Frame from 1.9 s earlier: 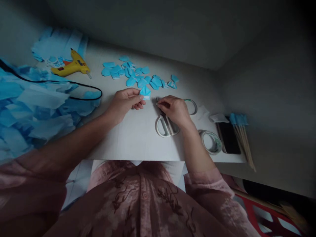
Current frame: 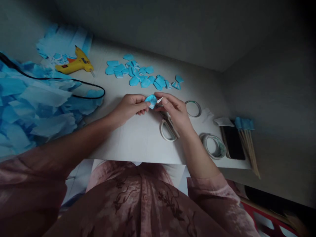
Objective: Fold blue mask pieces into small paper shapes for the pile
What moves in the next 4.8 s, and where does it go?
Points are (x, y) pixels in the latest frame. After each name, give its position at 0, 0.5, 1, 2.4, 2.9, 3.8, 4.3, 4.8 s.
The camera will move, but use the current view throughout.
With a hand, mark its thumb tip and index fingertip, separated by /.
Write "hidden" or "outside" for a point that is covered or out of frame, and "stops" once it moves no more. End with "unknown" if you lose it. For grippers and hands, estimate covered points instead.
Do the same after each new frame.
small folded blue mask piece: (151, 101) (152, 102) (151, 103) (154, 102) (154, 104) (173, 95) (176, 101) (175, 99)
left hand: (152, 105)/(148, 108) (151, 106)/(148, 110) (152, 107)/(148, 110) (153, 106)/(148, 111) (152, 107)/(146, 111) (155, 119)/(152, 125) (157, 137)/(153, 139) (156, 136)/(154, 138)
right hand: (161, 98)/(153, 96) (160, 100)/(155, 99) (158, 101)/(154, 100) (152, 104)/(153, 90) (157, 100)/(155, 90) (180, 89)/(175, 88) (182, 94)/(179, 88) (178, 101)/(173, 98)

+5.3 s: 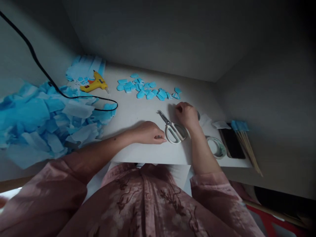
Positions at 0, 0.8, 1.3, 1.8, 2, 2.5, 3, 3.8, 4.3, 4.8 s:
small folded blue mask piece: (164, 106) (141, 104) stops
white-handled scissors: (171, 128) (171, 127) (168, 124) (203, 101) stops
yellow hot glue gun: (96, 83) (96, 83) (96, 83) (96, 83) (96, 83) (96, 82) (154, 50) (208, 101) (182, 128) (181, 127)
blue face mask: hidden hidden hidden hidden hidden hidden (146, 72) (154, 91) (159, 92) (160, 78)
left hand: (164, 139)/(161, 142) (164, 141)/(160, 143) (162, 137)/(159, 139) (167, 136)/(166, 139) (166, 143)/(165, 146) (159, 165)/(155, 166) (129, 110)/(134, 107) (137, 88)/(140, 89) (153, 95)/(154, 98) (154, 70)/(159, 68)
right hand: (178, 110)/(175, 108) (167, 117)/(162, 111) (173, 135)/(171, 124) (200, 94)/(199, 94) (158, 84)/(156, 79) (102, 84)/(105, 82) (161, 60)/(161, 49) (207, 113)/(207, 98) (183, 135)/(188, 123) (182, 136)/(185, 127)

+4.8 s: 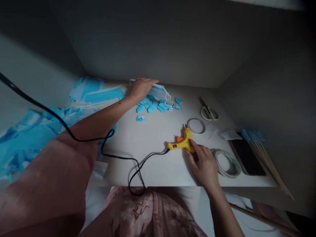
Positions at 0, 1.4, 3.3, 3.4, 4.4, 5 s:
yellow hot glue gun: (184, 142) (184, 142) (183, 141) (183, 141) (181, 138) (191, 140)
blue face mask: (104, 96) (155, 68) hidden hidden hidden hidden
left hand: (151, 85)/(157, 82) (147, 67)/(151, 69) (109, 81)/(103, 73) (107, 86)/(101, 77) (94, 157)/(101, 148) (122, 153)/(123, 156)
right hand: (186, 151)/(189, 140) (189, 151)/(191, 140) (194, 150)/(194, 139) (192, 152)/(188, 142) (175, 149)/(171, 139) (185, 156)/(178, 149)

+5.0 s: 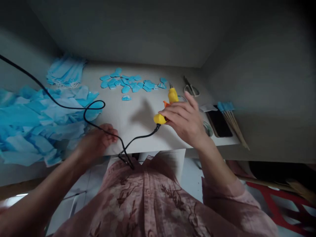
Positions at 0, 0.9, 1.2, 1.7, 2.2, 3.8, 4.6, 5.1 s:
yellow hot glue gun: (169, 107) (164, 93) (164, 98) (166, 102) (163, 107) (167, 116) (164, 116) (164, 116)
white fabric scrap: (208, 107) (208, 107) (208, 107) (208, 107) (208, 107) hidden (156, 107) (144, 109)
left hand: (110, 128)/(111, 130) (158, 115)/(158, 119) (159, 118)/(158, 123) (159, 118)/(158, 122) (157, 121)/(161, 110) (154, 120)/(160, 117) (162, 94)/(165, 102) (147, 103)/(148, 104)
right hand: (163, 120)/(157, 114) (163, 117)/(159, 112) (157, 112)/(155, 114) (161, 111)/(159, 117) (162, 116)/(159, 122) unknown

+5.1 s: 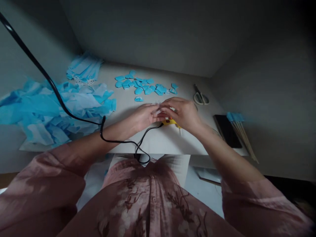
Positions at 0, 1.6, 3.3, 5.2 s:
white fabric scrap: (159, 111) (222, 107) stops
white and blue mask piece: hidden hidden (98, 138) (147, 103)
left hand: (161, 105)/(163, 106) (139, 109)/(141, 106) (82, 136)/(90, 130) (100, 129)/(106, 124)
right hand: (162, 108)/(159, 109) (221, 99)/(221, 96) (105, 135)/(110, 134) (147, 96)/(150, 100)

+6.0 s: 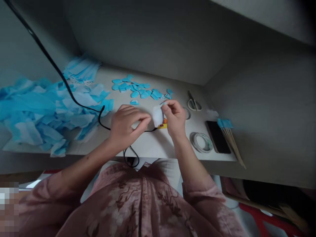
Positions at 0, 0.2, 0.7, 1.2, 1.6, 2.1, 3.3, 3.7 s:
white and blue mask piece: (158, 115) (172, 110) (171, 108) (167, 113) stops
left hand: (148, 117)/(149, 121) (152, 115)/(154, 122) (163, 107)/(166, 108) (161, 111)/(160, 111) (158, 111)/(159, 112) (157, 109)/(157, 110) (157, 109)/(158, 110) (159, 112)/(160, 114)
right hand: (160, 105)/(161, 107) (164, 99)/(166, 102) (161, 100)/(163, 102) (160, 105)/(159, 107) (159, 105)/(158, 106) (159, 105)/(157, 104) (162, 103)/(159, 104) (162, 103)/(160, 105)

